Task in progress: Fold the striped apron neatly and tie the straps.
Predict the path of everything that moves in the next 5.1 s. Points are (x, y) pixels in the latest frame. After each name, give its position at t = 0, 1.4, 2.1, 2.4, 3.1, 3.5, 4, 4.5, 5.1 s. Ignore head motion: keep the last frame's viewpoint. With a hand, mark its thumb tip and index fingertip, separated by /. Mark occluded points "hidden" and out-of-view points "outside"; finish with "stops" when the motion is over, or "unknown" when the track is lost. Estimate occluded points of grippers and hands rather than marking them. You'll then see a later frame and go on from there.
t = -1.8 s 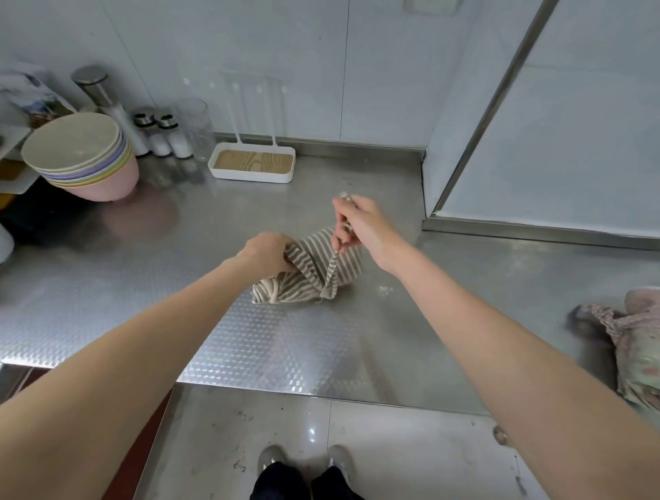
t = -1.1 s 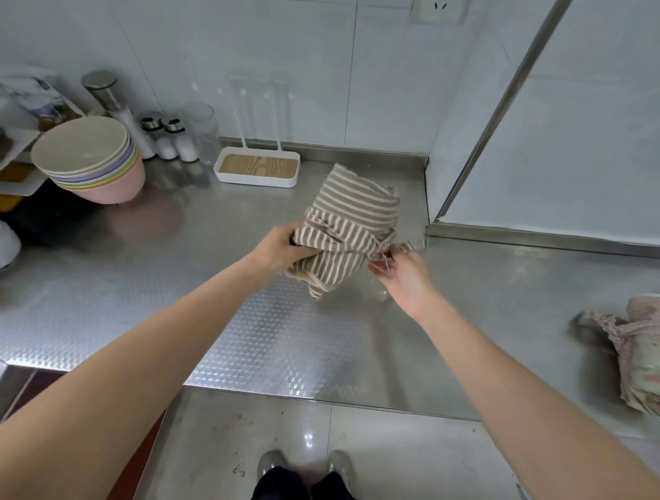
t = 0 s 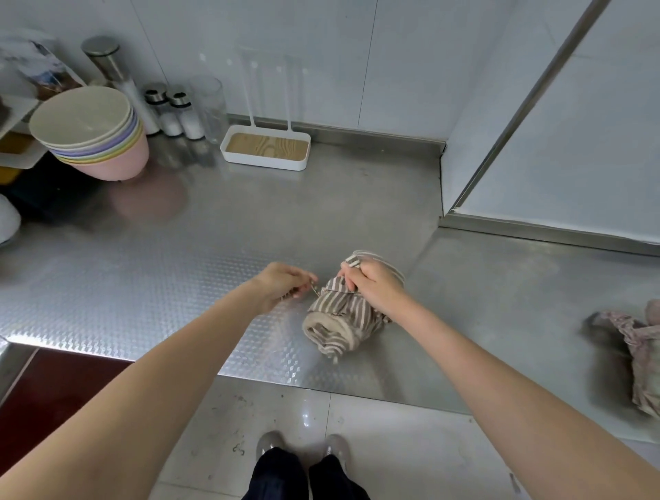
brown and white striped apron: (349, 306) (329, 295) (342, 303) (341, 300) (360, 304) (354, 314) (346, 313) (369, 312) (365, 306)
left hand: (304, 283)/(315, 288) (316, 276)/(309, 275) (318, 252)/(330, 274) (296, 273)/(301, 273) (369, 234)/(389, 238) (369, 216)/(383, 212) (353, 267)/(344, 267) (360, 241)/(363, 254) (343, 237)/(347, 248)
right hand: (342, 263)/(352, 289) (336, 272)/(343, 260) (335, 275)/(331, 266) (350, 295)/(330, 289) (350, 259)/(340, 249) (331, 263)/(330, 278) (368, 247)/(349, 259) (365, 256)/(378, 260) (372, 241)/(382, 275)

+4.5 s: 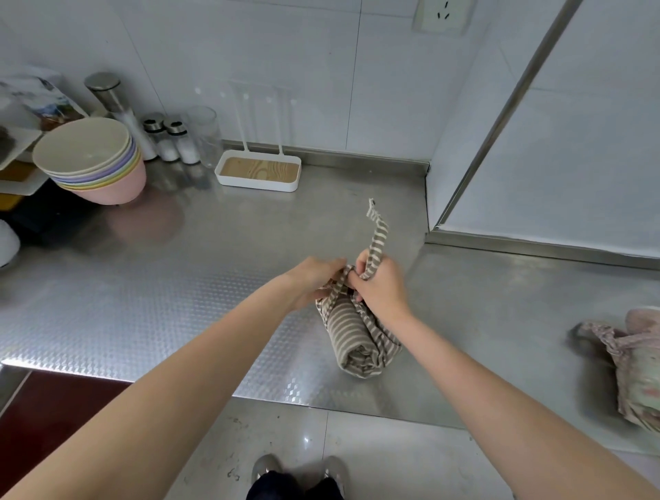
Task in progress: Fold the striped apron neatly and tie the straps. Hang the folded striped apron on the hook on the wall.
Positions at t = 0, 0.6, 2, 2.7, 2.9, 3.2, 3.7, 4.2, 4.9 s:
brown and white striped apron: (356, 327) (352, 322) (363, 320) (367, 320) (372, 319) (380, 299) (376, 273) (459, 248) outside
left hand: (345, 258)/(349, 271) (330, 255)/(335, 265) (352, 265)/(359, 273) (336, 269)/(341, 268) (345, 273)/(349, 271) (357, 237)/(361, 245) (376, 303)/(364, 249) (439, 223)/(420, 223) outside/(633, 89)
right hand: (351, 273)/(362, 276) (356, 258)/(365, 290) (359, 266)/(354, 255) (345, 287)/(361, 276) (350, 290)/(368, 281) (366, 275)/(376, 280) (389, 251)/(406, 239) (487, 174)/(502, 172) outside

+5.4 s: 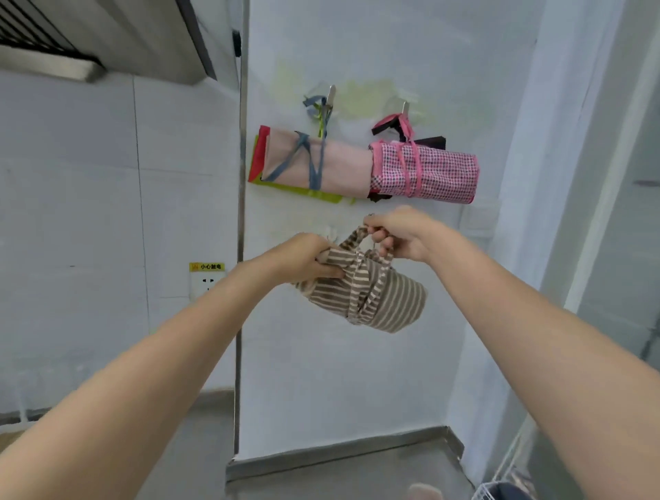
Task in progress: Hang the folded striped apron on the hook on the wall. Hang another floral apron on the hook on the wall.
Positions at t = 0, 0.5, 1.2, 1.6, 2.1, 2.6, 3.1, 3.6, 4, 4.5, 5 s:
brown and white striped apron: (363, 289) (388, 71) outside outside outside outside outside outside stops
pink floral apron: (424, 493) (424, 493) (424, 493) (424, 493) (424, 493) (424, 493) (424, 493) (424, 493) (424, 493) (424, 493) outside
left hand: (343, 273)/(340, 264) (362, 44)/(342, 53) outside outside outside outside outside outside (380, 105)/(380, 103) (391, 468)/(390, 447) outside
right hand: (362, 220)/(370, 228) outside outside outside outside outside outside outside (405, 85)/(394, 86) (430, 471)/(426, 477) outside

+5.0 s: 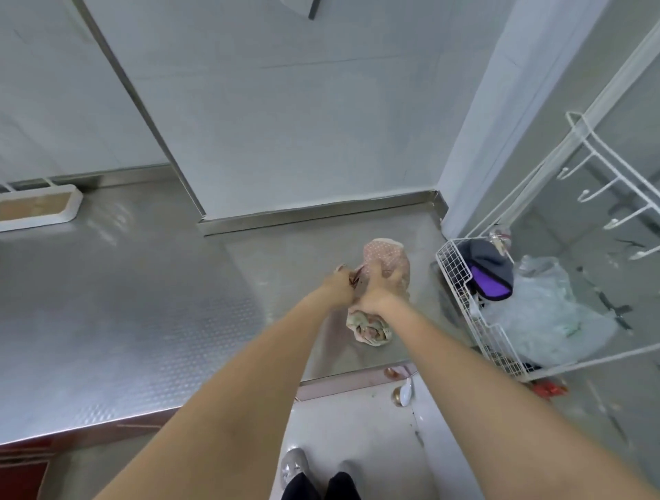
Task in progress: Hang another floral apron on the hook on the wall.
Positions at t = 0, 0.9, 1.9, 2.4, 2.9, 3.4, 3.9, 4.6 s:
pink floral apron: (376, 292) (341, 128) hidden hidden hidden hidden hidden hidden
left hand: (354, 294)/(348, 278) (360, 36)/(337, 39) unknown
right hand: (349, 304)/(376, 256) (326, 85)/(327, 63) unknown

